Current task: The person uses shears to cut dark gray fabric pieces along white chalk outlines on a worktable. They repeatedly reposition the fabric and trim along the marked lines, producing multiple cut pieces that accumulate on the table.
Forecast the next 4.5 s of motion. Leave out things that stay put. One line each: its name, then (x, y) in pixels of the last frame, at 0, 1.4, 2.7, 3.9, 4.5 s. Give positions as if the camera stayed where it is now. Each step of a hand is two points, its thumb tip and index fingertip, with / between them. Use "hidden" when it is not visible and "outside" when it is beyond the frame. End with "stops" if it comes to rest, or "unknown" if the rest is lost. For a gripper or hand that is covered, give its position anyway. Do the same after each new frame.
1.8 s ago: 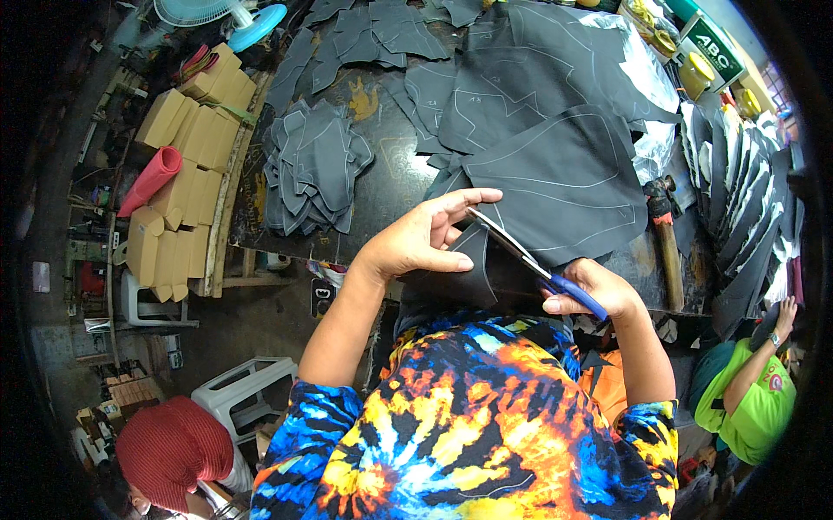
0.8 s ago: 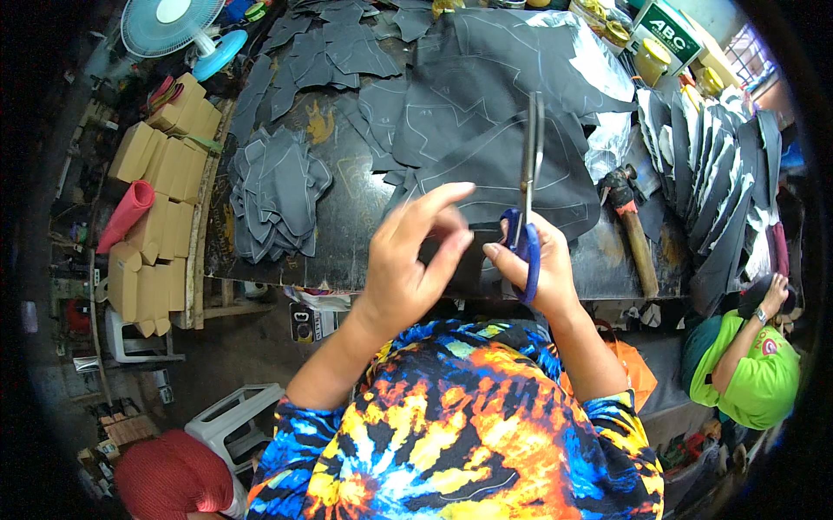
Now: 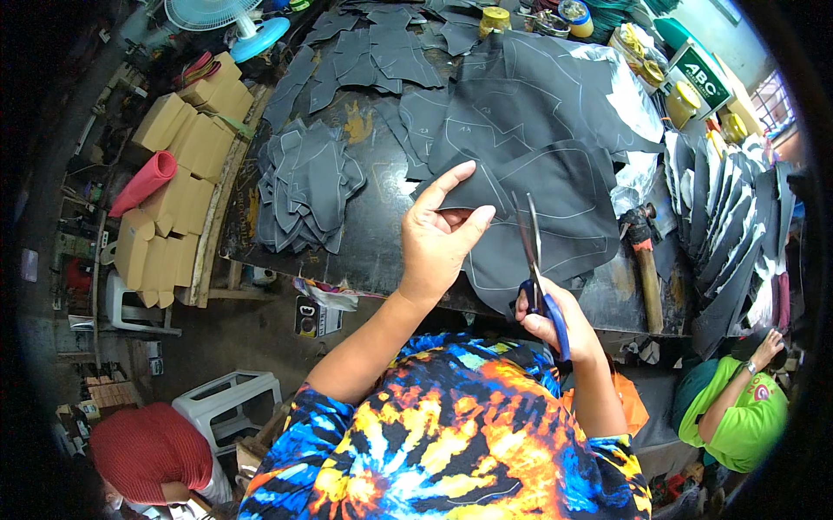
blue-handled shears: (536, 276) (558, 251) (534, 292) (541, 277) (541, 289)
small angular gray fabric piece: (492, 234) (498, 245) (487, 232) (504, 257) (468, 282)
left hand: (490, 216)/(471, 165) (497, 245)/(495, 204) (493, 238)/(491, 199) (509, 265)/(508, 227) (478, 276)/(503, 246)
right hand: (518, 319)/(526, 305) (524, 288)/(537, 286) (515, 327)/(527, 327) (514, 314)/(508, 292) (531, 336)/(547, 327)

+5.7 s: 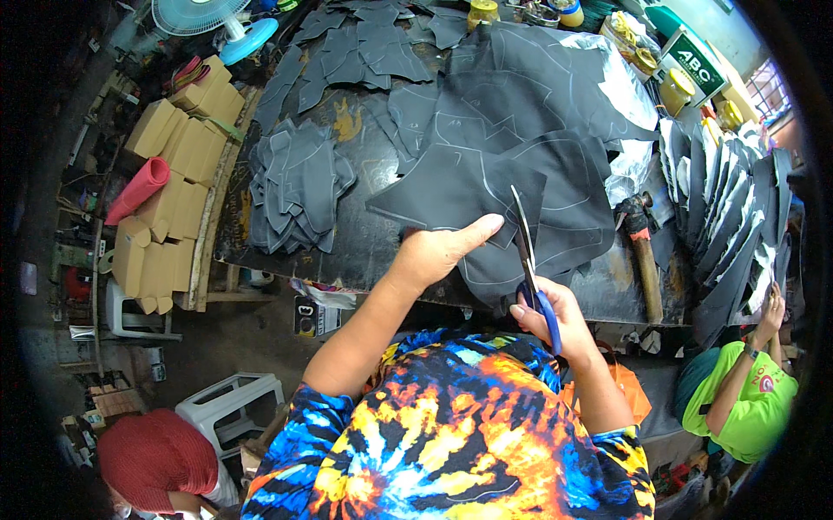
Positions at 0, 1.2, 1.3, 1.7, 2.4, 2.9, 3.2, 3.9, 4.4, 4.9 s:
blue-handled shears: (528, 268) (519, 267) (512, 266) (510, 270) (555, 271) (542, 316) (541, 310) (549, 324) (550, 317) (548, 316)
small angular gray fabric piece: (449, 192) (459, 226) (454, 226) (371, 191) (351, 162) stops
chalk-marked gray fabric sheet: (557, 201) (557, 201) (557, 201) (557, 201) (539, 213) (595, 176) (534, 181) (532, 193) (531, 201) (527, 205)
left hand: (487, 234)/(493, 219) (485, 240)/(473, 212) (480, 239)/(469, 217) (390, 189)/(375, 169) (516, 190)/(511, 139) (503, 111)/(512, 100) (470, 194)/(489, 192) (502, 239)/(497, 192) (512, 262)/(501, 212) (511, 265)/(501, 219)
right hand: (509, 311)/(525, 312) (490, 314)/(501, 308) (483, 311)/(493, 308) (487, 305)/(501, 307) (533, 305)/(533, 306) (530, 360)/(538, 351) (539, 347)/(535, 349) (557, 371)/(542, 363) (546, 365)/(543, 351) (536, 360)/(551, 357)

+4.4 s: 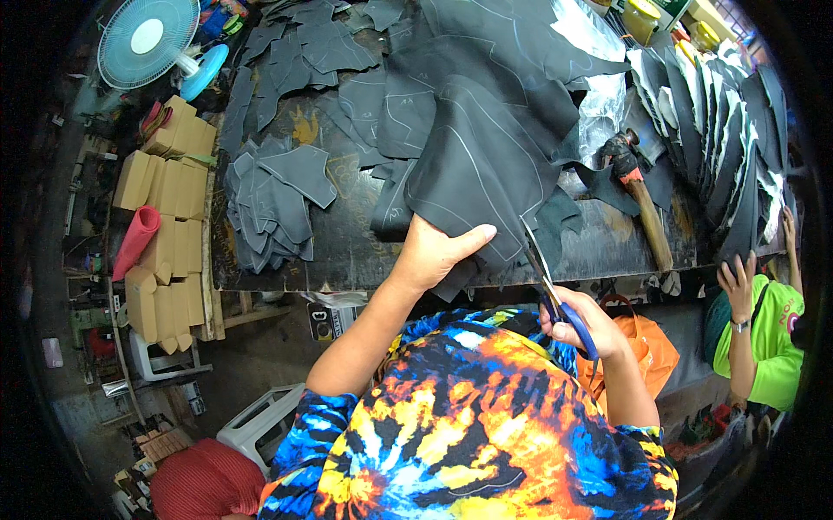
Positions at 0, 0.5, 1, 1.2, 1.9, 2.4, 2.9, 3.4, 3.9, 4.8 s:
blue-handled shears: (547, 283) (546, 282) (541, 280) (540, 283) (533, 278) (525, 273) (522, 253) (518, 233) (520, 236) (504, 197)
chalk-marked gray fabric sheet: (479, 169) (478, 174) (477, 181) (478, 180) (484, 190) (475, 200) (472, 204) (482, 186) (479, 176) (496, 206)
left hand: (492, 233)/(472, 183) (491, 237)/(473, 190) (488, 243)/(473, 197) (490, 245)/(475, 202) (487, 236)/(473, 197) (483, 243)/(469, 204) (491, 258)/(476, 217) (467, 244)/(457, 214) (457, 248)/(447, 213) (445, 262)/(435, 211)
right hand: (549, 336)/(547, 319) (541, 331)/(557, 325) (535, 328)/(548, 322) (536, 329)/(552, 326) (522, 320)/(536, 319) (506, 315)/(503, 306) (500, 299)/(495, 288) (499, 280)/(510, 275) (507, 283)/(524, 285) (491, 249)/(510, 249)

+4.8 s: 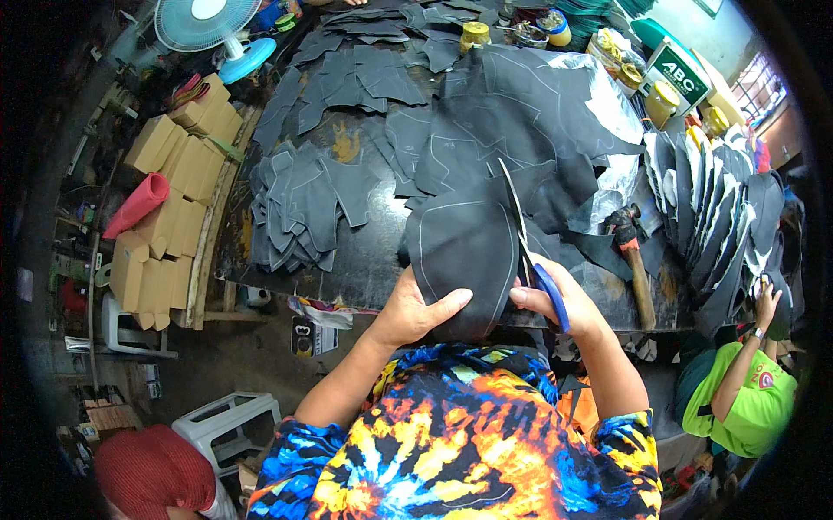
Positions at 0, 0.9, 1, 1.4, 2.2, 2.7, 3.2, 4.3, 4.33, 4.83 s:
blue-handled shears: (525, 247) (537, 184) (545, 186) (498, 242) (503, 252) (512, 257) (520, 256) (519, 281) stops
large curved gray fabric piece: (465, 253) (460, 211) (457, 200) (434, 197) (432, 199) (449, 202) (455, 222) (459, 225) stops
left hand: (464, 295)/(463, 249) (475, 247)/(480, 225) (460, 222)/(467, 212) (446, 214)/(460, 200) (454, 210)/(455, 195) (475, 233)/(466, 204) (481, 254)/(474, 228) (456, 230)/(423, 165) (456, 230)/(422, 163) (454, 233)/(439, 180)
right hand: (506, 290)/(521, 292) (497, 221)/(503, 217) (509, 219)/(509, 221) (479, 277)/(473, 265) (483, 286)/(492, 294) (486, 296)/(498, 293) (492, 294)/(498, 289) (500, 323)/(514, 322) stops

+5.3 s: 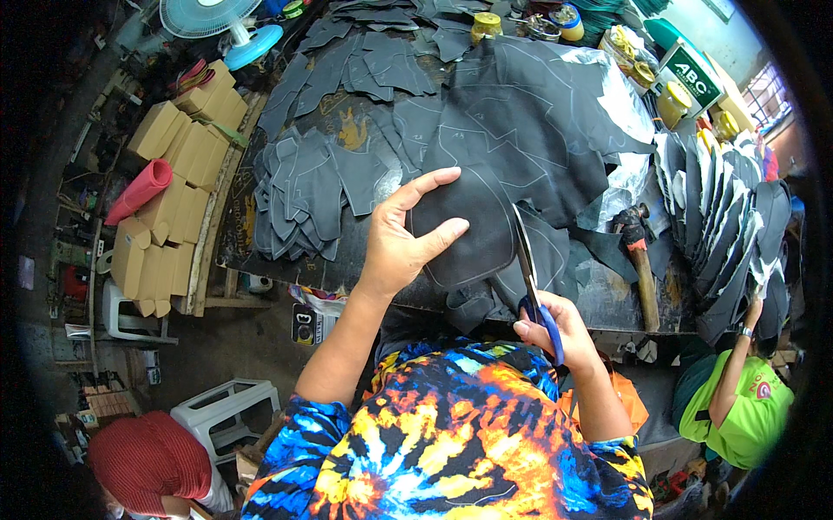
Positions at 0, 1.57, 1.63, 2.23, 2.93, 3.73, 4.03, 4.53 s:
blue-handled shears: (531, 286) (522, 288) (523, 288) (521, 272) (528, 291) (577, 270) (576, 267) (599, 276)
chalk-marked gray fabric sheet: (543, 253) (543, 253) (543, 253) (543, 253) (543, 253) (543, 253) (543, 253) (488, 185)
large curved gray fabric piece: (469, 227) (486, 253) (486, 253) (495, 252) (469, 280) (306, 196) stops
left hand: (464, 232)/(456, 175) (479, 240)/(476, 189) (480, 236)/(477, 189) (501, 260)/(494, 201) (464, 282)/(487, 247) (294, 138)/(275, 107) (473, 199)/(491, 171) (475, 139)/(466, 94)
right hand: (511, 327)/(528, 327) (505, 329)/(499, 318) (502, 329)/(497, 315) (495, 309)/(489, 291) (519, 343)/(527, 320) (552, 308)/(567, 307) (552, 305)/(565, 305) (572, 312)/(577, 312)

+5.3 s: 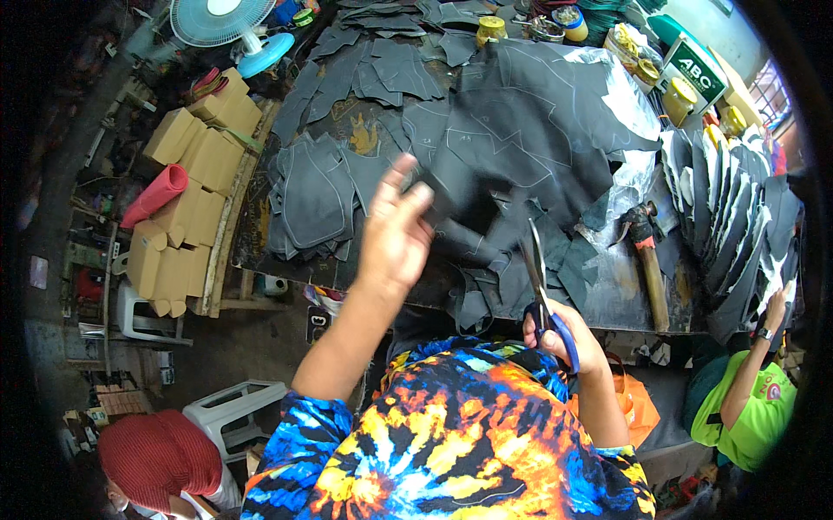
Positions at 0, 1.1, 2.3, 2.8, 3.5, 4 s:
blue-handled shears: (541, 299) (544, 298) (537, 285) (560, 298) (553, 296) (555, 251)
chalk-marked gray fabric sheet: (471, 201) (501, 224) (497, 233) (517, 252) (509, 223) (514, 241)
left hand: (427, 189)/(414, 157) (508, 239)/(502, 179) (522, 278)/(498, 192) (463, 257)/(525, 256) (519, 261)/(515, 223) (531, 288)/(527, 253)
right hand: (535, 342)/(533, 330) (531, 340)/(534, 324) (513, 322)/(527, 323) (540, 345)/(555, 340) (529, 340)/(527, 323) (527, 324)/(521, 291)

